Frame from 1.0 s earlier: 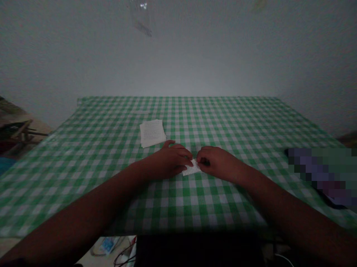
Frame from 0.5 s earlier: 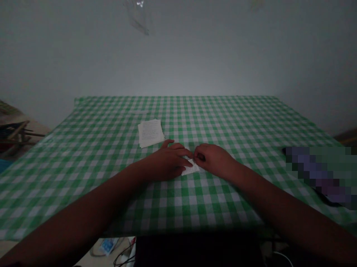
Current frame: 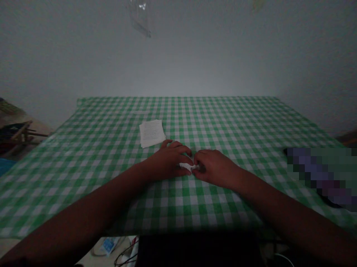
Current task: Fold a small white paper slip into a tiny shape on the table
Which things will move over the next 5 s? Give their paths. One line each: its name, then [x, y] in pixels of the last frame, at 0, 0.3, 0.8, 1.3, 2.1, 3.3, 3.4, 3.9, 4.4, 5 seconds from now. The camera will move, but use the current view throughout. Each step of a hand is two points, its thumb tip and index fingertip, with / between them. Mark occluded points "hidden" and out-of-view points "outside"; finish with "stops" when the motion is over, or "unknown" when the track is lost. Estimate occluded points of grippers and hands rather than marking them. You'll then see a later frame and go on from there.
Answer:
small folded white paper slip: [189, 166] [187, 162] [188, 160] [190, 154] [186, 151] [193, 155] [193, 154] [192, 151] [193, 154] [193, 150]
left hand: [188, 173]/[193, 167] [189, 170]/[191, 159] [184, 165]/[190, 159] [187, 160]/[188, 158] [179, 152]/[181, 149] [191, 156]/[190, 158] [190, 155]/[189, 156] [188, 153]/[188, 153] [191, 156]/[190, 158] [187, 152]/[188, 153]
right hand: [195, 169]/[196, 167] [194, 166]/[192, 161] [192, 164]/[190, 160] [190, 159]/[190, 161] [195, 152]/[194, 155] [197, 156]/[197, 157] [200, 153]/[200, 154] [197, 154]/[195, 152] [195, 155]/[196, 158] [200, 151]/[198, 149]

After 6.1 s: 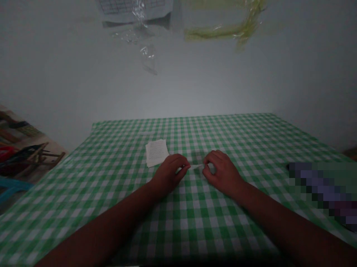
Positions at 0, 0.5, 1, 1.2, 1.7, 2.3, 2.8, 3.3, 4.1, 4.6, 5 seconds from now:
left hand: [189, 167]/[190, 169] [190, 171]/[190, 173] [187, 170]/[189, 167] [190, 174]/[193, 174] [185, 173]/[185, 174] [188, 174]/[190, 174] [180, 168]/[181, 168] [191, 175]/[190, 177] [190, 171]/[190, 173] [192, 172]/[192, 173] [186, 163]/[186, 167]
right hand: [206, 167]/[204, 166] [200, 169]/[197, 172] [200, 169]/[197, 170] [197, 174]/[194, 175] [197, 174]/[192, 174] [195, 174]/[191, 175] [200, 170]/[194, 168] [198, 173]/[196, 175] [201, 171]/[198, 171] [202, 170]/[203, 173] [205, 167]/[202, 162]

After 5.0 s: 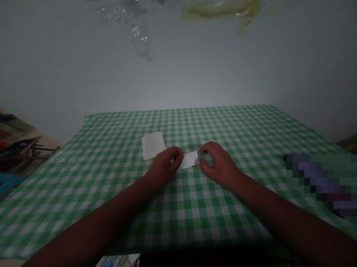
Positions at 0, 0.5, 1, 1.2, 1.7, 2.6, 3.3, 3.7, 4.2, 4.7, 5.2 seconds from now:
small folded white paper slip: [190, 159] [190, 167] [189, 169] [191, 169] [188, 164] [191, 165] [189, 169] [188, 169] [190, 166] [185, 168] [188, 165]
left hand: [182, 156]/[183, 159] [186, 163]/[188, 164] [186, 175]/[190, 167] [189, 172]/[190, 167] [183, 163]/[186, 158] [186, 174]/[189, 170] [188, 175]/[192, 173] [188, 178]/[191, 171] [190, 177]/[188, 166] [190, 173]/[188, 165] [190, 173]/[188, 164]
right hand: [202, 159]/[199, 154] [194, 173]/[191, 166] [195, 169]/[194, 169] [194, 169]/[192, 167] [191, 179]/[190, 171] [199, 174]/[196, 174] [194, 169]/[193, 171] [193, 167]/[193, 169] [194, 166]/[192, 163] [194, 177]/[187, 170] [197, 174]/[191, 173]

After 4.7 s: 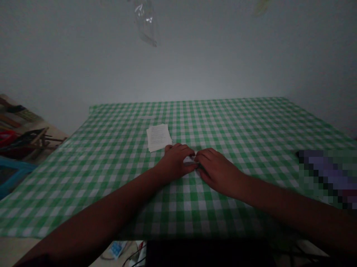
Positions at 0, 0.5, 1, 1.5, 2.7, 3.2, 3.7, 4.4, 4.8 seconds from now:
right hand: [200, 169]/[193, 163] [204, 167]/[197, 166] [204, 173]/[194, 164] stops

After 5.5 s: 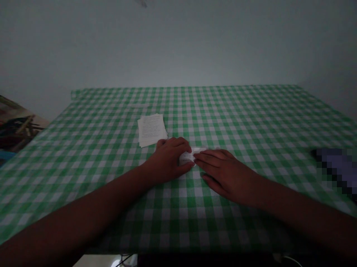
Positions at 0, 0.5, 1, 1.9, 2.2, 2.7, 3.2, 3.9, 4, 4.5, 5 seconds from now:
small folded white paper slip: [191, 155] [191, 156] [192, 156] [194, 156] [195, 156] [199, 159] [199, 161] [200, 161] [200, 162] [199, 162] [197, 163]
left hand: [192, 165]/[191, 154] [193, 168]/[194, 153] [193, 166]/[195, 155] [196, 166]/[195, 157] [194, 166]/[195, 157] [194, 169]/[199, 160] [196, 171]/[201, 163] [196, 172]/[201, 163] [196, 172]/[200, 163] [196, 172]/[200, 159] [196, 172]/[198, 161]
right hand: [204, 177]/[192, 164] [205, 177]/[194, 164] [206, 176]/[194, 163] [208, 174]/[197, 167] [210, 167]/[201, 161] [213, 157]/[209, 153] [204, 169]/[208, 166] [211, 159]/[217, 161] [212, 158]/[218, 160] [214, 155]/[216, 156] [210, 169]/[205, 168]

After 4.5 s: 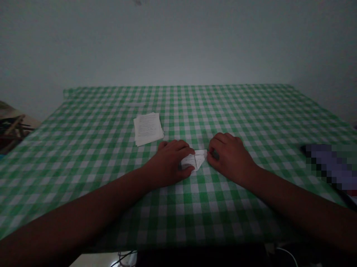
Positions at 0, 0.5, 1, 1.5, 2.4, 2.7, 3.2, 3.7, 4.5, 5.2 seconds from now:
left hand: [192, 169]/[195, 156] [192, 169]/[194, 158] [192, 168]/[196, 159] [193, 170]/[196, 161] [192, 170]/[196, 161] [192, 170]/[196, 160] [191, 170]/[195, 161] [191, 172]/[196, 161] [184, 174]/[197, 161] [186, 171]/[193, 158]
right hand: [209, 152]/[211, 153] [206, 166]/[200, 165] [205, 166]/[196, 162] [199, 167]/[201, 158] [202, 162]/[205, 157] [206, 155]/[211, 151] [205, 156]/[210, 153] [210, 152]/[212, 150] [209, 153]/[212, 150] [204, 167]/[196, 166]

